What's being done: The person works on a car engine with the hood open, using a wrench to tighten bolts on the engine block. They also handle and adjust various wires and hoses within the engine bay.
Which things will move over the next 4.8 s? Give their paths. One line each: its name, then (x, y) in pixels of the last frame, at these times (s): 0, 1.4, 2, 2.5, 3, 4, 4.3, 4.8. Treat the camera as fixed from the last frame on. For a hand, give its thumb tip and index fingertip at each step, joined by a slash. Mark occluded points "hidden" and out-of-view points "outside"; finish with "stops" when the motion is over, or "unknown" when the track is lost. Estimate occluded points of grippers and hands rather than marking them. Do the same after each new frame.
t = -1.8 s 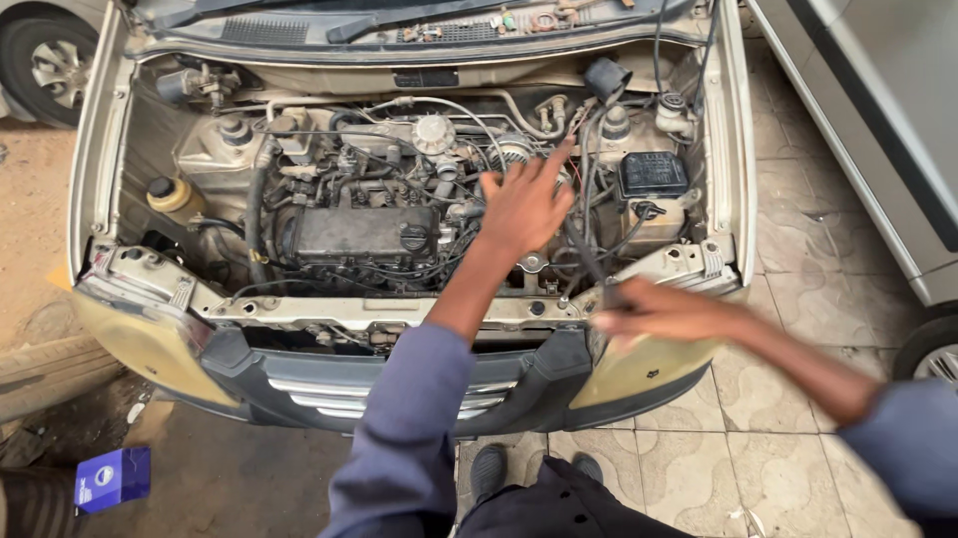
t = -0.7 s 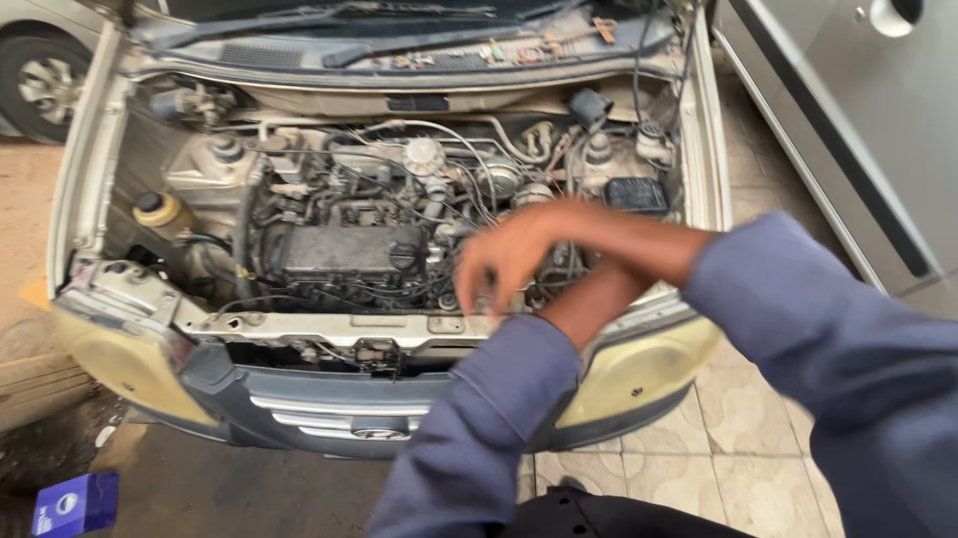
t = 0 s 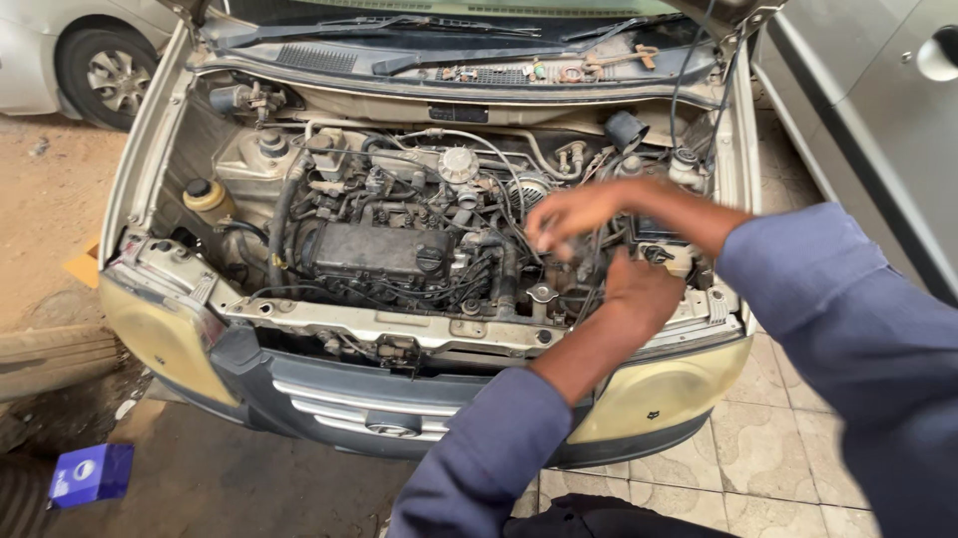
black T-handle socket wrench: (593, 251) (594, 231) (599, 251) (604, 268) (604, 250) (628, 247) (610, 269) (591, 240)
left hand: (673, 297)/(667, 290) (675, 294)/(646, 288) (662, 304)/(665, 299) (568, 230)/(571, 224) (724, 309)/(680, 308) (604, 263)/(632, 248) (601, 211)/(587, 233) (692, 309)/(650, 302)
right hand: (548, 257)/(534, 257) (565, 214)/(543, 215) (546, 235)/(559, 232) (622, 321)/(625, 337) (559, 226)/(531, 235) (646, 233)/(664, 252) (595, 300)/(600, 307) (553, 219)/(536, 220)

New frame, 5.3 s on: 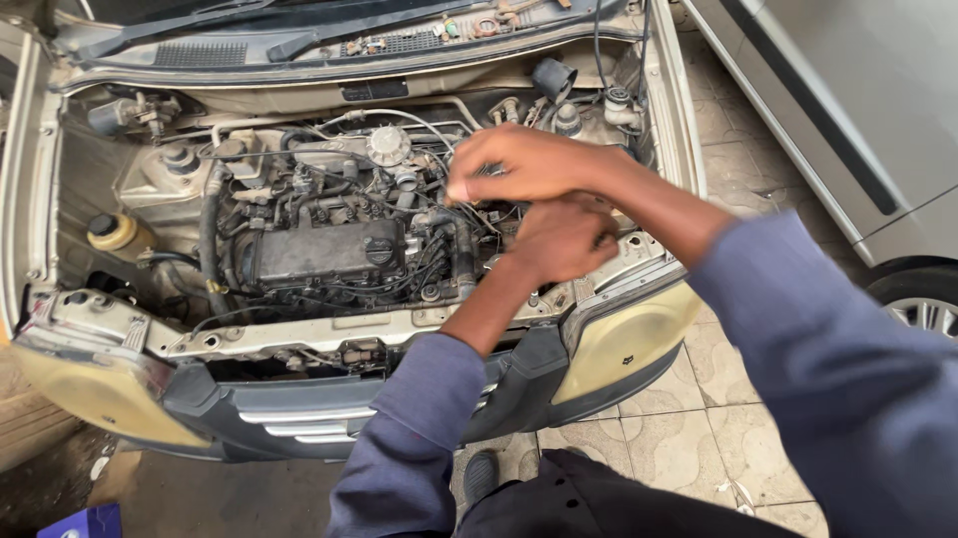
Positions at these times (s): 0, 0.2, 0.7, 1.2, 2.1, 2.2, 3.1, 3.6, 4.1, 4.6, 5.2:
black T-handle socket wrench: (547, 216) (554, 221) (569, 235) (524, 196) (581, 183) (553, 195) (489, 203) (527, 217) (565, 231) (540, 192) hidden
left hand: (611, 248)/(604, 242) (607, 258)/(621, 242) (563, 174)/(576, 156) (647, 234)/(605, 244) (559, 205)/(584, 179) (514, 187)/(514, 151) (607, 211)/(577, 232) (590, 262)/(590, 256) (539, 194)/(546, 150) (658, 253)/(602, 259) (603, 261)/(608, 253)
right hand: (461, 199)/(458, 200) (503, 185)/(511, 176) (564, 292)/(564, 310) (476, 272)/(465, 279) (578, 165)/(593, 178) (600, 195)/(615, 217) (532, 390)/(519, 383) (487, 206)/(514, 199) (602, 273)/(610, 289) (502, 181)/(477, 187) (474, 209)/(486, 209)

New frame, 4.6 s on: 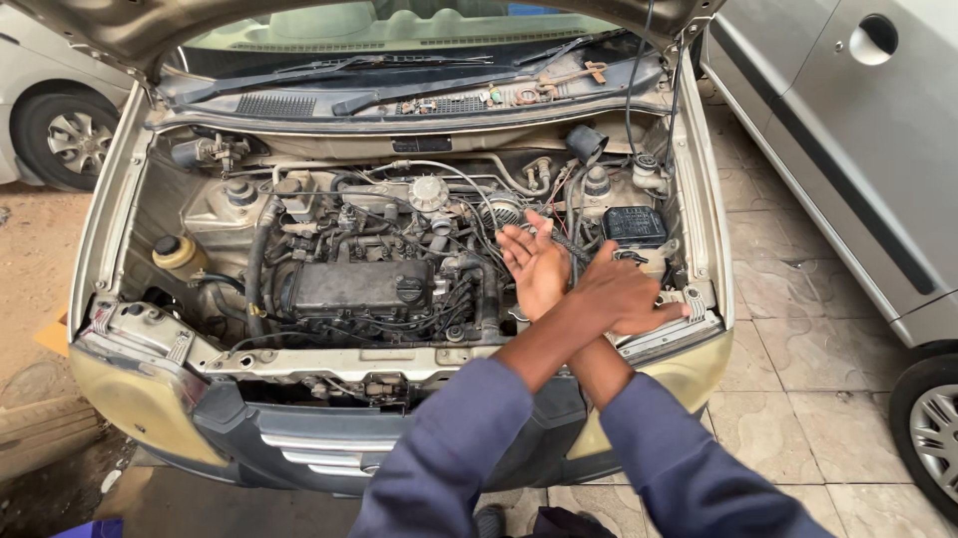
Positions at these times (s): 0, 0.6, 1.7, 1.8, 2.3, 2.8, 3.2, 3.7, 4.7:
black T-handle socket wrench: (569, 248) hidden (552, 264) (538, 261) (560, 278) (581, 294) hidden hidden (548, 272)
left hand: (681, 314)/(626, 316) (627, 318)/(631, 311) (682, 315)/(635, 309) (661, 298)/(631, 297) (646, 321)/(624, 317) (588, 234)/(595, 232) (658, 273)/(627, 282) (640, 284)/(621, 260) (635, 279)/(624, 286)
right hand: (534, 235)/(510, 239) (508, 259)/(518, 261) (493, 284)/(492, 294) (536, 385)/(524, 371) (543, 270)/(543, 263) (597, 363)/(578, 358) (564, 381)/(588, 390) (510, 325)/(497, 326) (506, 265)/(478, 295)

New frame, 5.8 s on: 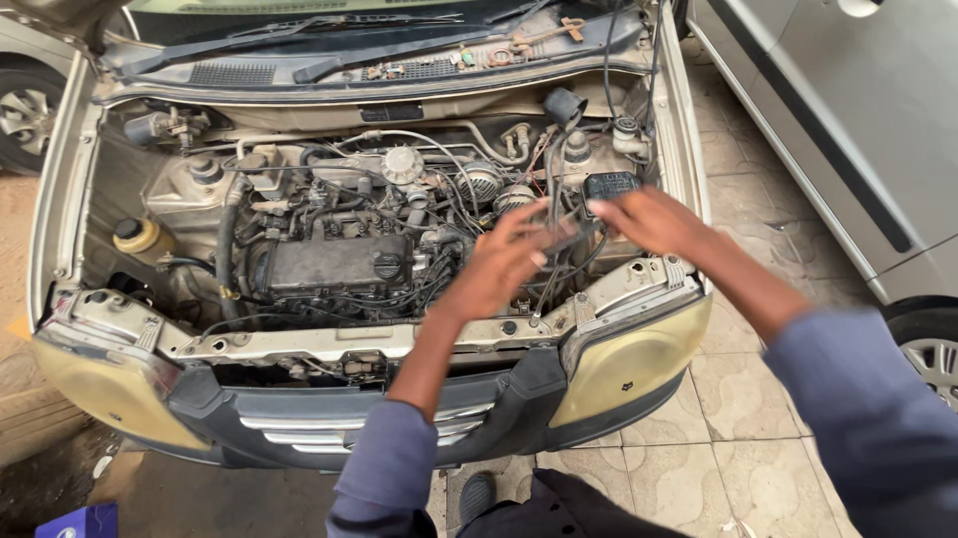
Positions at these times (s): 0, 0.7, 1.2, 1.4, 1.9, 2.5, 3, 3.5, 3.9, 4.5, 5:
black T-handle socket wrench: (566, 233) (506, 244) (526, 229) (533, 223) (548, 263) hidden hidden (556, 244) (516, 243) (544, 235) (570, 227)
left hand: (538, 259)/(553, 238) (631, 266)/(584, 281) (619, 281)/(603, 272) (582, 291)/(596, 277) (569, 219)/(571, 248) (619, 265)/(597, 251) (615, 269)/(593, 260) (514, 249)/(518, 216) (607, 246)/(590, 251) (627, 278)/(608, 280) (539, 262)/(542, 212)
right hand: (591, 212)/(615, 240) (467, 322)/(473, 329) (470, 269)/(478, 259) (531, 207)/(551, 207) (513, 295)/(506, 333) (568, 377)/(556, 373) (474, 278)/(475, 275) (597, 224)/(620, 257) (482, 244)/(468, 272) (485, 298)/(495, 296) (583, 201)/(603, 205)

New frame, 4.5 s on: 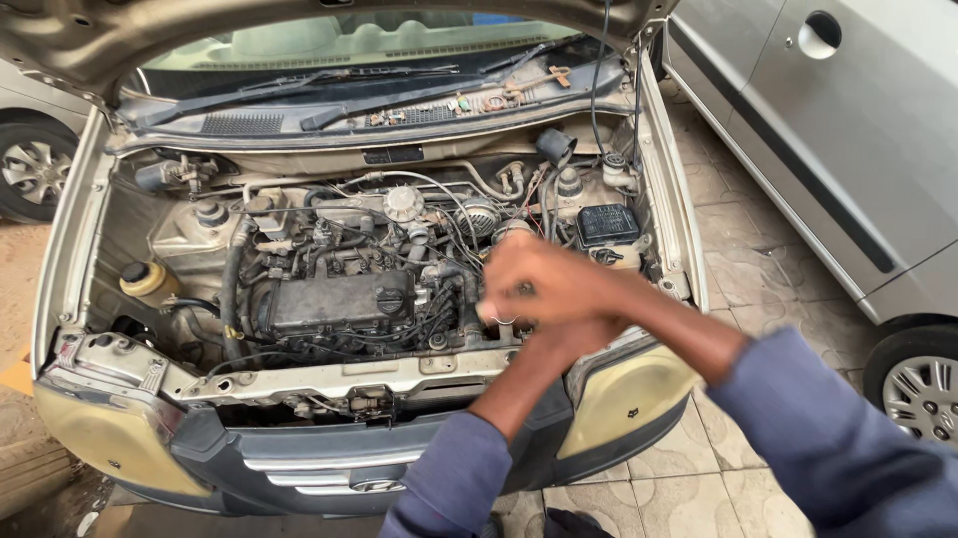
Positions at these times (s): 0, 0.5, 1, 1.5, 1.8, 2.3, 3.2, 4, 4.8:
black T-handle socket wrench: (546, 265) (570, 257) (542, 290) (544, 277) (545, 269) (547, 256) (561, 279) hidden hidden
left hand: (627, 304)/(609, 306) (544, 291)/(544, 244) (560, 253)/(571, 247) (638, 285)/(625, 284) (602, 277)/(590, 268) (619, 325)/(606, 311) (543, 241)/(527, 242) (612, 289)/(604, 279) (643, 311)/(635, 307)
right hand: (496, 326)/(504, 324) (581, 233)/(600, 236) (500, 329)/(514, 330) (555, 366)/(532, 357) (477, 338)/(470, 336) (530, 243)/(539, 235) (593, 273)/(613, 304) (544, 358)/(545, 350) (509, 384)/(509, 389)

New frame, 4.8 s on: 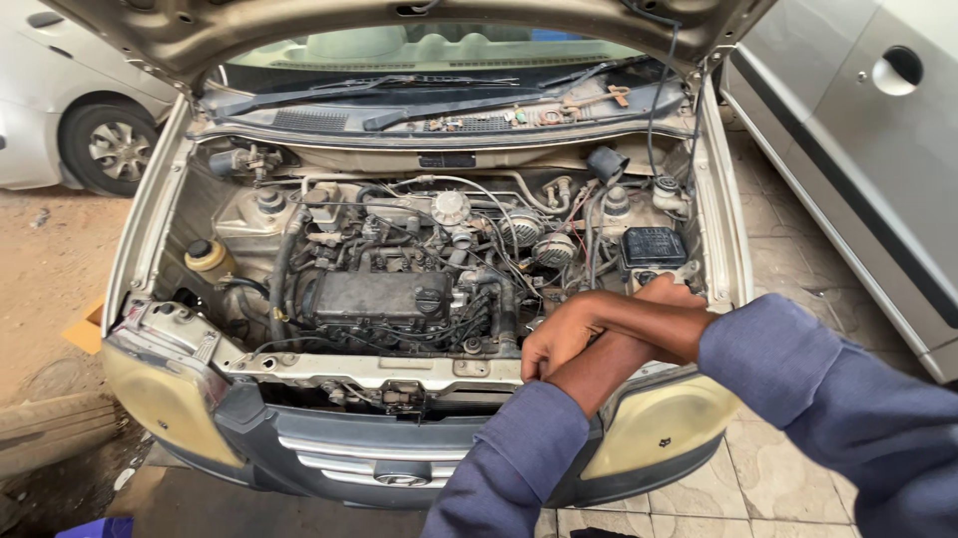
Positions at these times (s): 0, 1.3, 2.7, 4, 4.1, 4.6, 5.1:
black T-handle socket wrench: hidden (570, 305) (558, 292) (580, 298) (590, 278) (602, 273) (616, 268)
left hand: (689, 340)/(681, 335) (603, 250)/(578, 240) (670, 306)/(680, 297) (671, 309)/(664, 306) (684, 317)/(672, 319) (688, 319)/(687, 313) (594, 295)/(616, 277)
right hand: (545, 397)/(544, 403) (564, 358)/(564, 365) (540, 283)/(520, 271) (531, 294)/(520, 292) (536, 272)/(522, 277) (566, 346)/(559, 350) (609, 252)/(626, 261)

